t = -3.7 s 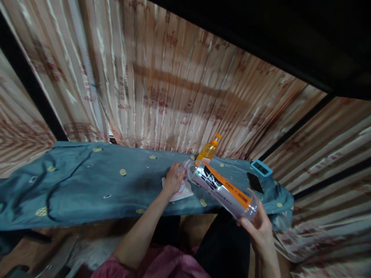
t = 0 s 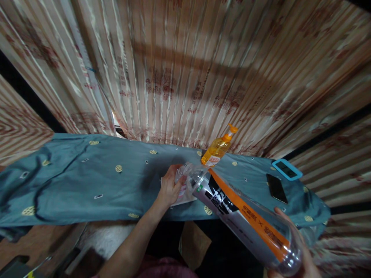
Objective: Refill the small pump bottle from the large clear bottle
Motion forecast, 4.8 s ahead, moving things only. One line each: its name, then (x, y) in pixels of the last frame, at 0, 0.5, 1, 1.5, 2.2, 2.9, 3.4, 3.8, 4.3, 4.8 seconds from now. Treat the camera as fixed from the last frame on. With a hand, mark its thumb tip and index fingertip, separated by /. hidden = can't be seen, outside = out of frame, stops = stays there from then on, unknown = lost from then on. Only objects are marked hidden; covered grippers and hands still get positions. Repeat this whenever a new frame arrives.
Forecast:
right hand: (262, 255)/(277, 215) (259, 258)/(277, 216) (263, 258)/(280, 216) (267, 263)/(276, 215) (267, 266)/(279, 216) (268, 265)/(281, 216) (269, 262)/(280, 215) (267, 262)/(282, 215) (269, 264)/(282, 214) (271, 267)/(282, 215)

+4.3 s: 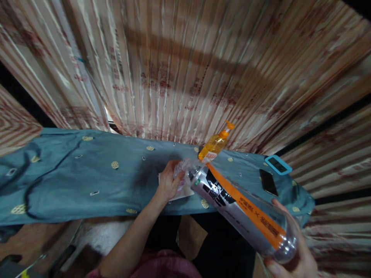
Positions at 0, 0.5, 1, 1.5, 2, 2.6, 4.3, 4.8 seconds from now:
right hand: (262, 250)/(274, 205) (264, 252)/(274, 206) (263, 252)/(275, 206) (263, 254)/(277, 207) (264, 255)/(277, 207) (264, 255)/(276, 207) (274, 250)/(280, 203) unknown

